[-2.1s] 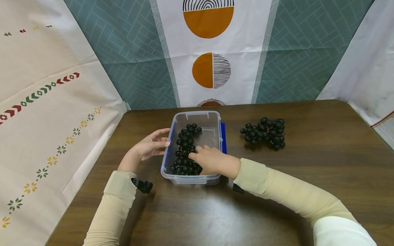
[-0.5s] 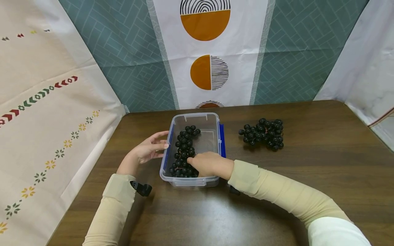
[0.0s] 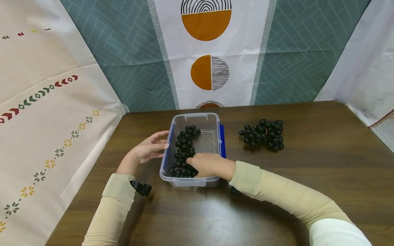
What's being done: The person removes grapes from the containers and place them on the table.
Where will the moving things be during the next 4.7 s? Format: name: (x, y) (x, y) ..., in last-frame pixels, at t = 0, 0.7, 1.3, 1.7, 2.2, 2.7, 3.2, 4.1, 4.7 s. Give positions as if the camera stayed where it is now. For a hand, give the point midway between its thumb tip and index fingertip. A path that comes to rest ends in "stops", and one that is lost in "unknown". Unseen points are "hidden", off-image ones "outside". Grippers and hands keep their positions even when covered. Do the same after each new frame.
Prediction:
bunch of dark grapes with long stem: (184, 169) (185, 169) (185, 169) (185, 169) (186, 167) (186, 167) (186, 165) (186, 160) (188, 157)
right hand: (189, 173) (187, 171) (186, 170) (185, 169) (185, 168) (184, 165) (184, 162) (185, 155) (186, 153)

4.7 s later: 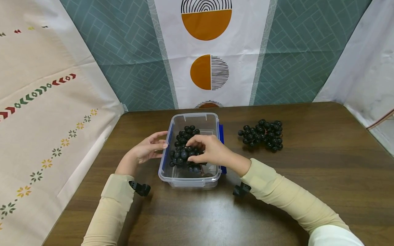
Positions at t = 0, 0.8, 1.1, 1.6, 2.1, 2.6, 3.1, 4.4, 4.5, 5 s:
bunch of dark grapes with long stem: (187, 157) (189, 149) (190, 146) (194, 142) (202, 140) (212, 138) (226, 140) (242, 148) (243, 149) (247, 153)
right hand: (186, 153) (188, 145) (190, 141) (195, 137) (202, 135) (214, 133) (229, 135) (248, 146) (250, 147) (253, 151)

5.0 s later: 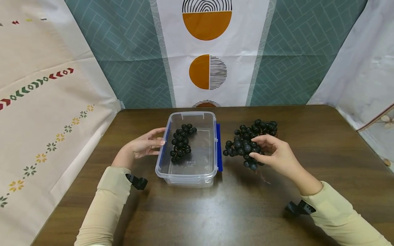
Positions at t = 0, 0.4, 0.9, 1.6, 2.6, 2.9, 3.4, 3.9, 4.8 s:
bunch of dark grapes with long stem: (244, 150) (243, 155) (241, 159) (242, 160) (238, 162) (235, 165) stops
right hand: (250, 149) (247, 152) (246, 157) (244, 160) (244, 162) (246, 161) (247, 159) (243, 154) (229, 147)

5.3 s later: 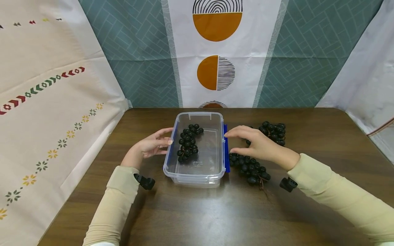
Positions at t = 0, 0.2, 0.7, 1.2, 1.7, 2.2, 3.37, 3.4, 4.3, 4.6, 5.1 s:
right hand: (227, 145) (224, 145) (216, 140) (205, 144) (197, 148) (192, 149) (188, 152) (188, 153) stops

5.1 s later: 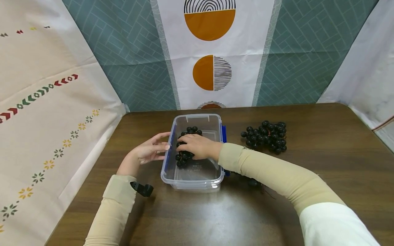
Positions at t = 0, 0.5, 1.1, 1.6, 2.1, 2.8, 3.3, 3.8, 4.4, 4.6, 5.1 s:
right hand: (183, 155) (183, 152) (182, 153) (183, 151) (182, 150) (186, 152) (186, 150) (184, 149) stops

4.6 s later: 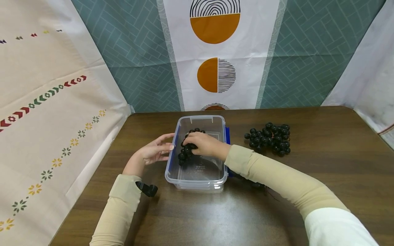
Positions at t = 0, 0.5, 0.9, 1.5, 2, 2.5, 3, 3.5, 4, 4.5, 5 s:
small bunch of dark grapes: (190, 146) (189, 147) (189, 148) (190, 150) (190, 152) (191, 154) (193, 153) (196, 150) (199, 144) (203, 136) (210, 130)
right hand: (185, 149) (186, 148) (188, 147) (189, 147) (188, 146) (189, 147) (192, 145) (195, 141) (200, 134) (208, 126) (220, 118)

